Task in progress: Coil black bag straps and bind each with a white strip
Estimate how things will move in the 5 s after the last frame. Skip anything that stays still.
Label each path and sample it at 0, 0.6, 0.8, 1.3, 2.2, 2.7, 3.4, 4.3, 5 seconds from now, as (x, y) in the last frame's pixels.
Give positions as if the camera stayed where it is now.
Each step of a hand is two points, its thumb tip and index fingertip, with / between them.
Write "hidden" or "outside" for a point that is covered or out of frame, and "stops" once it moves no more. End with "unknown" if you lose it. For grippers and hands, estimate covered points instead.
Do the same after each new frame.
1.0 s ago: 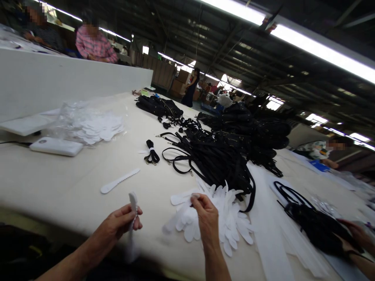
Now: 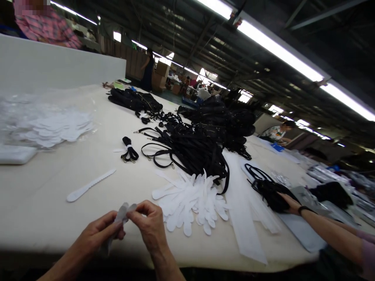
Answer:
stack of white strips: (115, 228) (115, 234) (113, 233) (111, 231) (105, 232) (101, 217) (112, 236) (101, 241) (108, 245)
left hand: (124, 220)/(126, 223) (127, 226)/(129, 223) (126, 222)/(128, 223) (122, 222)/(126, 223) (117, 216)/(119, 221) (105, 203)/(108, 206) (125, 216)/(128, 219) (117, 210)/(122, 218) (123, 221)/(128, 223)
right hand: (128, 212)/(130, 213) (130, 209)/(130, 216) (128, 210)/(130, 217) (133, 209)/(129, 210) (133, 209)/(131, 215) (150, 201)/(149, 201) (138, 206)/(136, 198) (187, 184)/(193, 177) (127, 208)/(127, 214)

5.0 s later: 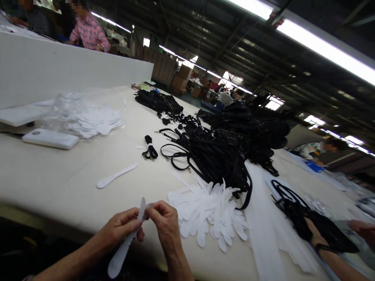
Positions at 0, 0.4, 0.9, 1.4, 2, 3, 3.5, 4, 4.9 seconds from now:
stack of white strips: (129, 238) (122, 242) (119, 244) (120, 243) (121, 240) (127, 238) (129, 228) (99, 210) (127, 213)
white strip: hidden (136, 228) (134, 234) (135, 232) (139, 228) (141, 223) (141, 216) (162, 209) hidden
left hand: (142, 219)/(146, 221) (142, 219)/(144, 222) (141, 223)/(148, 219) (141, 222)/(146, 220) (140, 223)/(140, 228) (145, 218)/(149, 215) (146, 208)/(148, 209) (114, 189)/(115, 188) (136, 198)/(136, 195)
right hand: (148, 207)/(147, 212) (153, 204)/(150, 213) (146, 218)/(145, 207) (148, 213)/(146, 209) (154, 214)/(148, 211) (153, 207)/(155, 215) (153, 207)/(153, 214) (184, 199)/(181, 202) (179, 205)/(176, 207)

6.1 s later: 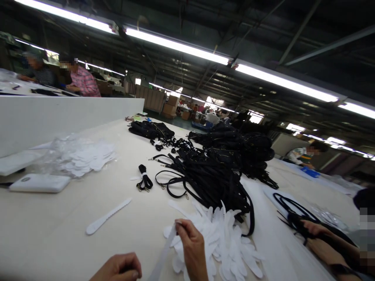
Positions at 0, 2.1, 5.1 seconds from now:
stack of white strips: (108, 216) (142, 249) (143, 248)
left hand: (137, 271)/(138, 275) (143, 250)/(139, 263) (141, 242)/(140, 246)
right hand: (179, 222)/(177, 222) (149, 238)/(147, 245) (153, 233)/(147, 235)

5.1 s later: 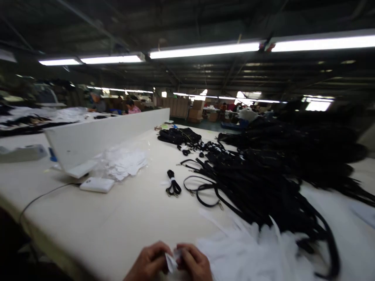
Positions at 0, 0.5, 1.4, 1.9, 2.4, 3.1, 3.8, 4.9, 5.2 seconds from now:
stack of white strips: (171, 263) (150, 255) (148, 259) (145, 263) (150, 267) (141, 256) (146, 266) (150, 269) (144, 259)
white strip: (177, 257) (167, 262) hidden hidden hidden hidden hidden hidden hidden
white strip: hidden hidden hidden hidden (162, 246) (204, 245) hidden hidden hidden
white strip: hidden hidden hidden hidden hidden hidden hidden (159, 256) (163, 248)
left hand: (168, 255)/(169, 260) (157, 237)/(157, 236) (159, 240)/(160, 246) (159, 242)/(161, 250) (160, 242)/(166, 241) (152, 233)/(156, 237) (161, 246)/(165, 251) (161, 248)/(163, 250) (155, 238)/(158, 242)
right hand: (181, 248)/(176, 249) (185, 246)/(181, 246) (242, 244)/(240, 230) (163, 235)/(159, 235) (168, 235)/(167, 241) (219, 229)/(224, 230) (162, 237)/(157, 241) (166, 239)/(168, 249) (175, 233)/(176, 244)

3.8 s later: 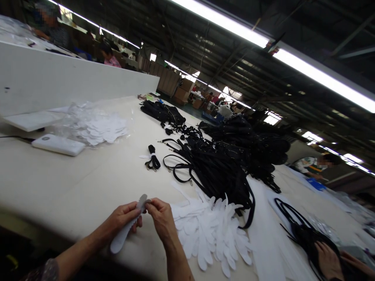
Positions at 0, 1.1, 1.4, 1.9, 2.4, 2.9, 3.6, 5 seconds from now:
pile of white strips: (211, 229) (211, 229) (211, 229) (211, 229) (211, 229) (211, 229) (211, 229) (201, 232)
white strip: hidden hidden hidden hidden (142, 211) (191, 209) hidden hidden
left hand: (143, 209)/(145, 213) (143, 211)/(144, 212) (138, 203)/(139, 206) (140, 205)/(141, 209) (142, 208)/(144, 209) (139, 205)/(141, 210) (140, 204)/(144, 209) (146, 221)/(148, 217)
right hand: (147, 203)/(141, 205) (149, 204)/(150, 211) (157, 200)/(156, 208) (204, 204)/(209, 196) (149, 203)/(147, 207) (202, 204)/(207, 197) (168, 192)/(165, 193) (234, 234)/(235, 226)

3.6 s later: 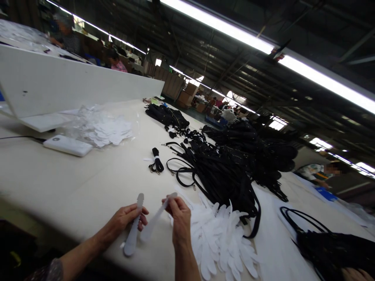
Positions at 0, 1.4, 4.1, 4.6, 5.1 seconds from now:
pile of white strips: (220, 238) (210, 242) (234, 264) (233, 261) (235, 264)
left hand: (143, 207)/(147, 213) (149, 225)/(151, 221) (171, 204)/(169, 201) (166, 203)/(170, 200) (180, 210)/(177, 207)
right hand: (172, 197)/(169, 197) (239, 244)/(241, 235) (230, 245)/(228, 232) (213, 257)/(210, 245) (214, 258)/(212, 247)

